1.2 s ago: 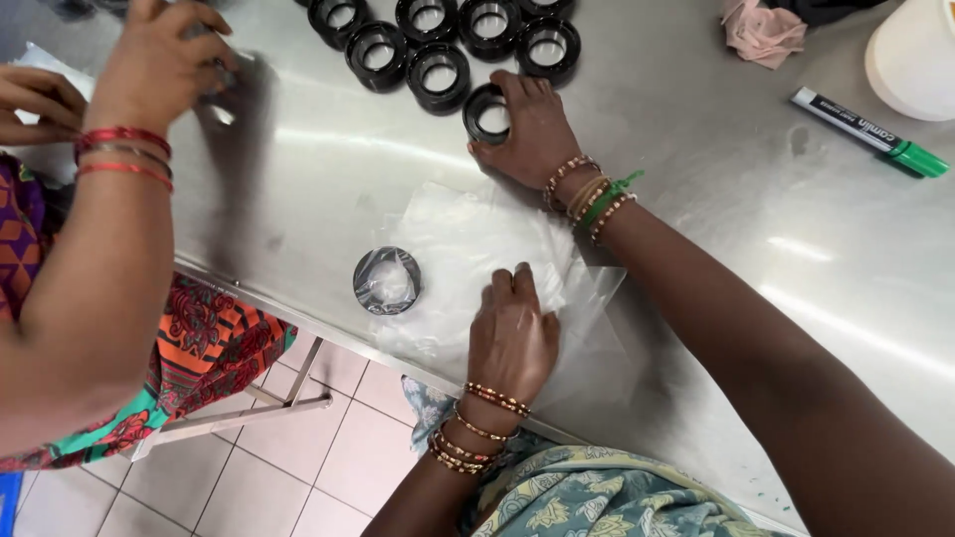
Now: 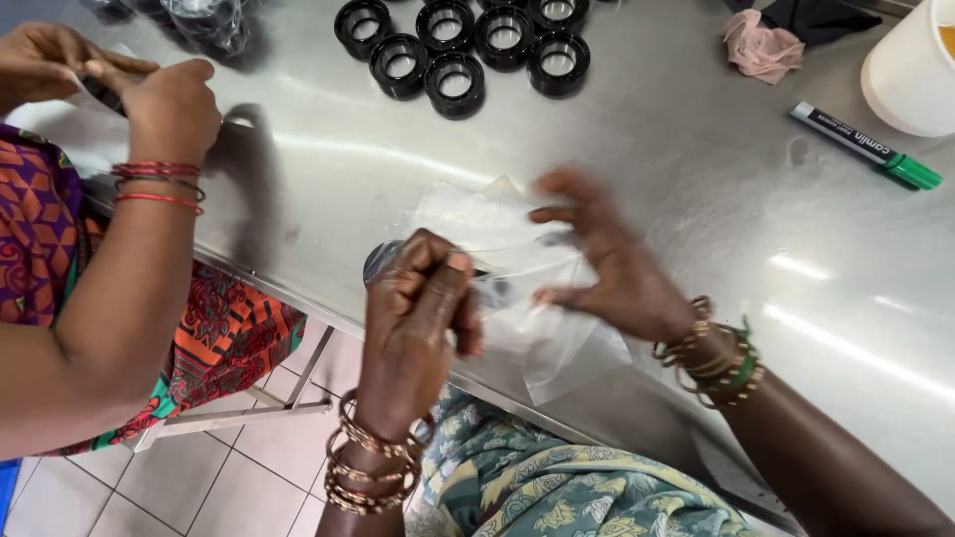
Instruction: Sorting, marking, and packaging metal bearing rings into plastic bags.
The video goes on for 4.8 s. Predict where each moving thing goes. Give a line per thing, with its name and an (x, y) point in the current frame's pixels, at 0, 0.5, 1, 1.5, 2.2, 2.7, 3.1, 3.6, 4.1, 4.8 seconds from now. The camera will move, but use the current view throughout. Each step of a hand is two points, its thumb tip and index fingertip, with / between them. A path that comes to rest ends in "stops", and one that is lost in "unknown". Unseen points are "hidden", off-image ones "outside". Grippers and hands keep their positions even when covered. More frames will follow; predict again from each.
black bearing ring: (486, 289) (478, 275) (397, 195) (401, 209) stops
black bearing ring: (557, 63) (557, 63) (550, 76) (590, 138) (558, 274) (549, 286) (541, 296) (530, 310) (514, 225) (380, 151)
black bearing ring: (455, 85) (455, 85) (455, 85) (455, 85) (455, 85) (455, 85) (455, 85) (455, 85) (455, 85) (436, 94)
small clear plastic bag: (504, 298) (474, 283) (399, 197) (402, 209) stops
small clear plastic bag: hidden hidden hidden (513, 292) (528, 328) (539, 338) (538, 320) (535, 290) (518, 235) (380, 152)
left hand: (460, 256)/(471, 289) (438, 248)/(482, 252) (410, 222)/(406, 181) (516, 329)/(521, 322) (523, 301)/(513, 318) (490, 289)/(501, 307) unknown
right hand: (546, 265)/(573, 188) (481, 257)/(476, 257) (535, 99)/(566, 28) (563, 178)/(595, 113) (589, 254)/(563, 267) (552, 272)/(553, 274) (502, 303)/(519, 292) (513, 269)/(497, 253) (513, 269)/(502, 249) (419, 129)/(449, 52)

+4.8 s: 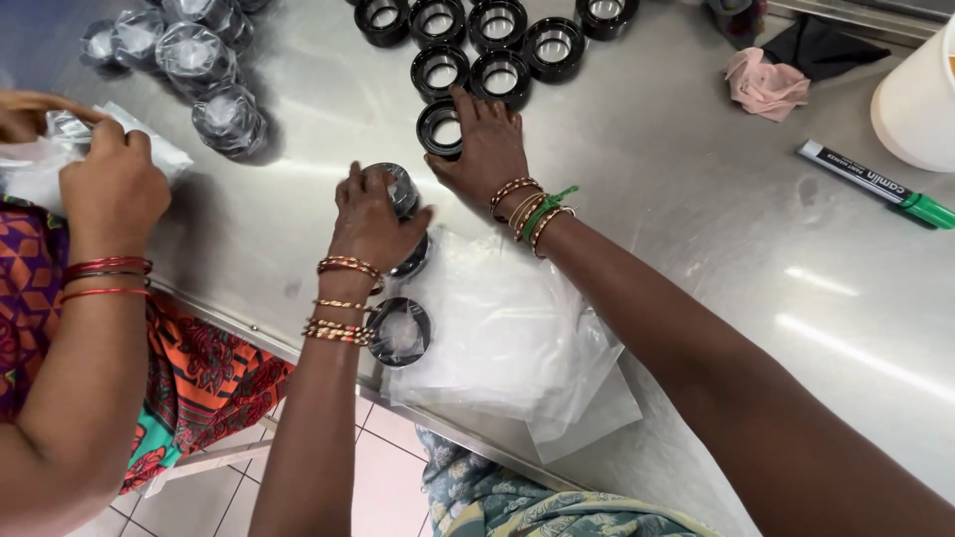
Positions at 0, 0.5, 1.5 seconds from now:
black bearing ring: (388, 191) (386, 257) (399, 242)
black bearing ring: (445, 131) (534, 185) (575, 197)
small clear plastic bag: (388, 191) (386, 257) (399, 245)
left hand: (409, 215)/(390, 172) (429, 266)/(376, 238) (542, 369)/(544, 356)
right hand: (428, 166)/(457, 89) (518, 221)/(553, 132) (571, 227)/(593, 177)

